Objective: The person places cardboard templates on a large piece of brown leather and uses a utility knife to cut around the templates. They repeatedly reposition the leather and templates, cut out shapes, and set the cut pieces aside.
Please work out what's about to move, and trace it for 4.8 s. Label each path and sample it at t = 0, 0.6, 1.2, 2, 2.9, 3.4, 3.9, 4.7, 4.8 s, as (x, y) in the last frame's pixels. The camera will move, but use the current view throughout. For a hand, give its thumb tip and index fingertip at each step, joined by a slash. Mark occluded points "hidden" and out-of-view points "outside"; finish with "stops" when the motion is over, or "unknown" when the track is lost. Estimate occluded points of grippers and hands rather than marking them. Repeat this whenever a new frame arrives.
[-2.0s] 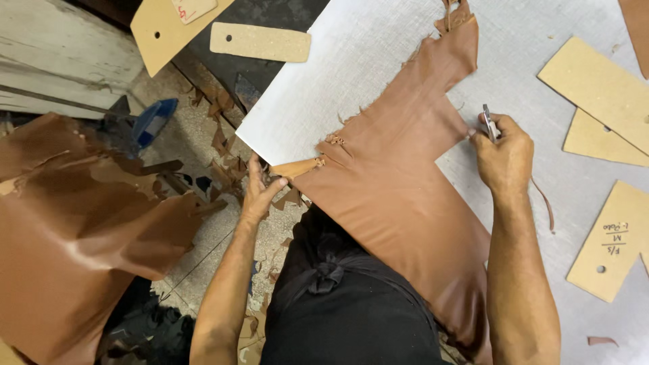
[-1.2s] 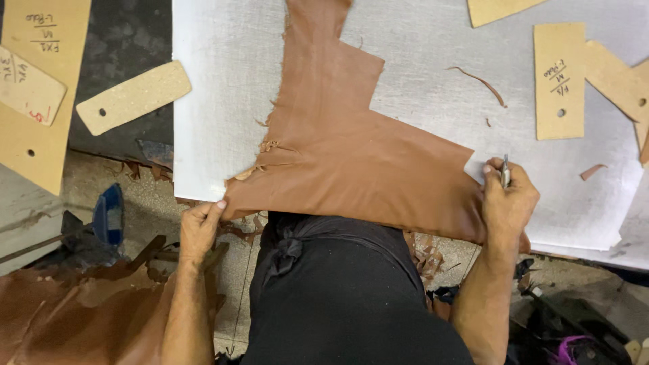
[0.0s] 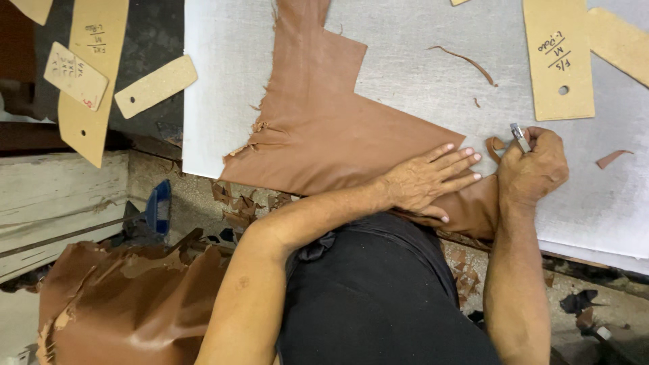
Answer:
large brown leather hide: (340, 137) (316, 144) (311, 118) (226, 130) (323, 114) (316, 112) (286, 108) (341, 98) (341, 98)
metal utility knife: (520, 139) (547, 139) outside hidden (577, 119) hidden hidden (572, 100) (559, 109)
cardboard template marked F/S M: (558, 59) (558, 59) (558, 59) (558, 59) (558, 59) (558, 59) (558, 59) (568, 40) (565, 44)
left hand: (450, 223)/(480, 174) (336, 81)/(329, 34) (264, 188)/(230, 173) (248, 122)/(230, 122) (359, 146)/(351, 92) (450, 202)/(479, 152) (392, 143)/(407, 94) (399, 11)/outside (373, 40)/(380, 11)
right hand: (525, 142)/(528, 140) (549, 150)/(550, 147) outside outside/(642, 229) (551, 129)/(563, 131) unknown

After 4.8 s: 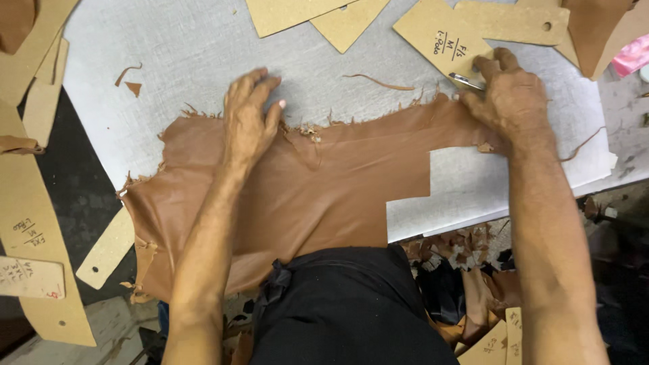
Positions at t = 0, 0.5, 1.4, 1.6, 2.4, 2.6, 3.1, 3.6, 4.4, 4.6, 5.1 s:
metal utility knife: (467, 81) (425, 160) (393, 198) (396, 203) (505, 182) (476, 163) (331, 125) (451, 134) (426, 198) (432, 202) (339, 158)
cardboard template marked F/S M: (443, 43) (381, 151) (377, 152) (378, 155) (374, 152) (373, 152) (367, 145) (372, 152) (378, 153) (383, 156) (394, 157)
left hand: (282, 104)/(276, 79) (277, 183)/(276, 171) (372, 192)/(367, 154) (379, 201)/(368, 159) (388, 206)/(382, 162) (394, 203)/(383, 158) (392, 203)/(379, 162) (388, 196)/(380, 162) (398, 159)/(423, 140) (391, 151)/(387, 144) (387, 146)/(400, 151)
right hand: (468, 98)/(484, 63) (427, 170)/(422, 139) (397, 197)/(404, 169) (399, 200)/(407, 168) (479, 178)/(492, 162) (471, 171)/(477, 152) (350, 129)/(337, 119) (475, 138)/(463, 127) (423, 205)/(429, 203) (427, 211)/(435, 204) (332, 150)/(338, 157)

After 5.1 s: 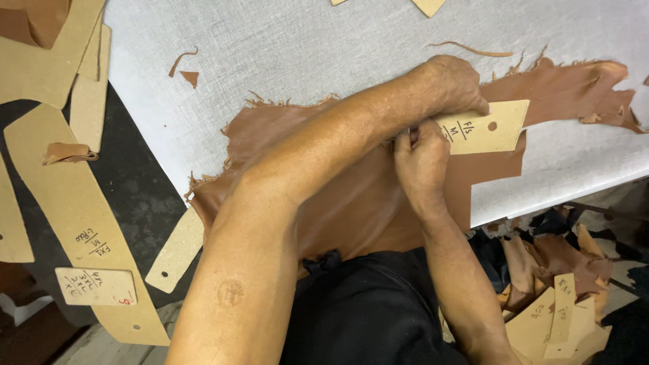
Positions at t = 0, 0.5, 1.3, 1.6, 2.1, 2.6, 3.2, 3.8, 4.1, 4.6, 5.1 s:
large brown leather hide: (345, 203) (345, 203) (345, 203) (345, 203) (345, 203) (345, 203) (345, 203) (345, 203) (345, 203) (318, 205) (312, 202)
metal utility knife: (412, 134) (410, 168) (513, 152) (477, 124) (484, 129) (553, 5) outside (587, 128) (648, 205) (514, 167) (509, 144)
cardboard template marked F/S M: (472, 128) (471, 130) (503, 124) outside outside stops
rectangular leather piece with frayed corner: hidden hidden hidden hidden (463, 106) (459, 48) (410, 17) outside stops
tapered leather offcut: hidden hidden hidden hidden hidden (542, 84) (542, 84) (530, 95) (609, 166) hidden hidden
left hand: (457, 116)/(471, 120) (435, 119)/(477, 112) (426, 135)/(441, 93) (407, 36)/(422, 6) (440, 145)/(449, 101) (389, 69)/(384, 57) (380, 37)/(332, 3) (364, 17)/outside (271, 170)/(251, 158) (232, 186)/(201, 162) (317, 181)/(288, 143)
right hand: (404, 125)/(411, 133) (420, 176)/(419, 169) (511, 154)/(520, 139) (478, 125)/(486, 124) (481, 125)/(488, 115) (517, 16)/(519, 7) (622, 32)/(627, 29) (579, 133)/(581, 139) (624, 189)/(642, 188) (509, 175)/(519, 151) (494, 156)/(511, 136)

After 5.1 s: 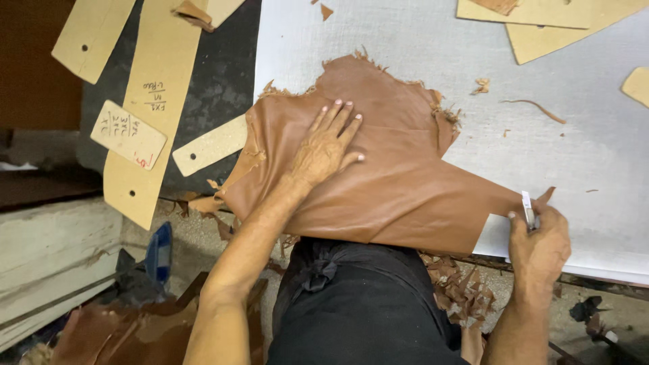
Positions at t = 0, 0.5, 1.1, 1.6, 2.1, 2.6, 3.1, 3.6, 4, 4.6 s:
large brown leather hide: (355, 167) (356, 159) (356, 159) (363, 164) (343, 173) stops
metal utility knife: (528, 211) (537, 62) (555, 13) (545, 128) (404, 141) (388, 173) (388, 211) (404, 190) (413, 179) (411, 183)
plain rectangular cardboard template: (527, 11) (527, 11) (510, 13) (500, 56) (382, 100) (378, 108) (370, 118) (373, 114) (377, 112) (378, 111)
left hand: (362, 160)/(356, 116) (437, 181)/(437, 130) (329, 122)/(311, 90) (298, 118)/(292, 96) (353, 134)/(344, 114) (380, 134)/(364, 101) (375, 148)/(368, 109) (389, 149)/(366, 106) (398, 143)/(364, 97) (403, 143)/(365, 98)
right hand: (512, 215)/(533, 205) (530, 75)/(548, 60) (542, 30)/(581, 15) (526, 114)/(524, 112) (421, 148)/(405, 121) (407, 169)/(397, 160) (407, 207)/(392, 186) (419, 194)/(406, 173) (425, 184)/(414, 165) (420, 188)/(411, 165)

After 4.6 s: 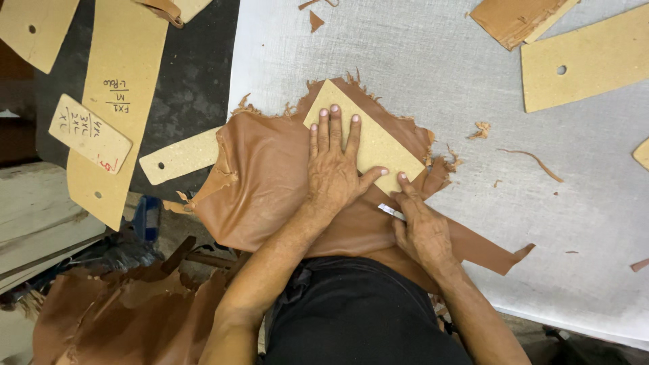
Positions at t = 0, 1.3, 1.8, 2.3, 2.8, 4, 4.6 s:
metal utility knife: (391, 212) (380, 39) (345, 84) (446, 192) hidden (396, 224) (321, 136)
plain rectangular cardboard template: (364, 139) (355, 140) (347, 139) (359, 141) (364, 145) (371, 154) (374, 160)
ragged narrow leather strip: hidden hidden hidden (399, 127) (542, 212) (523, 193) (523, 193)
left hand: (389, 171)/(355, 115) (397, 172)/(367, 120) (392, 174)/(349, 108) (392, 174)/(350, 107) (392, 177)/(372, 129) (370, 137)/(383, 137) (360, 127)/(385, 141)
right hand: (400, 218)/(395, 194) (359, 85)/(334, 84) (360, 97)/(351, 84) (468, 223)/(459, 198) (494, 233)/(495, 218) (397, 235)/(402, 224) (323, 161)/(319, 135)

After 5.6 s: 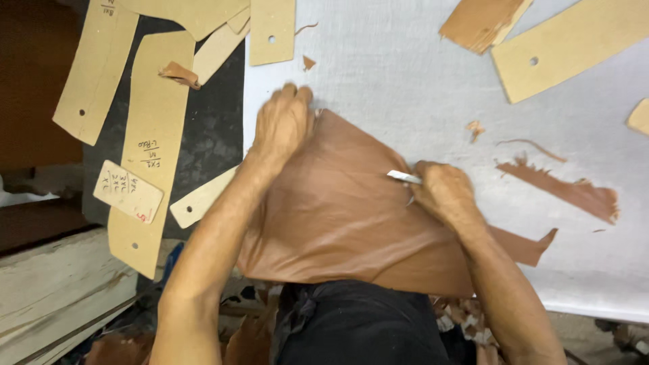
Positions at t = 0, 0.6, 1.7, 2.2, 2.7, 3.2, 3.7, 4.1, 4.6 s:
metal utility knife: (405, 177) (443, 16) (459, 164) (468, 54) (504, 138) (416, 163) (549, 133) (546, 141) (529, 150)
cardboard template marked F/S M: (512, 22) outside (390, 86) (386, 51) outside stops
plain rectangular cardboard template: (272, 25) (272, 25) (272, 25) (272, 25) (272, 25) (272, 25) (272, 25) (272, 25) outside
rectangular leather piece with frayed corner: (481, 22) outside (411, 80) (398, 47) outside stops
rectangular brown leather piece: (360, 147) (386, 116) (342, 116) (389, 112) (394, 111) (379, 120) (407, 108) outside outside
tan leather panel: hidden outside (423, 132) (437, 135) (404, 108) (380, 114) (411, 101) outside outside
left hand: (311, 110)/(302, 98) (334, 105)/(327, 114) (336, 98)/(312, 83) (363, 103)/(349, 65) (362, 112)/(337, 87) (342, 116)/(325, 118) (403, 63)/(406, 42) outside (282, 27)/(237, 0)
right hand: (411, 180)/(418, 177) (445, 31)/(459, 14) (458, 160)/(449, 154) (462, 58)/(467, 39) (495, 131)/(498, 125) (431, 162)/(418, 132) (557, 127)/(566, 116) (550, 135)/(559, 125) (530, 145)/(530, 147)

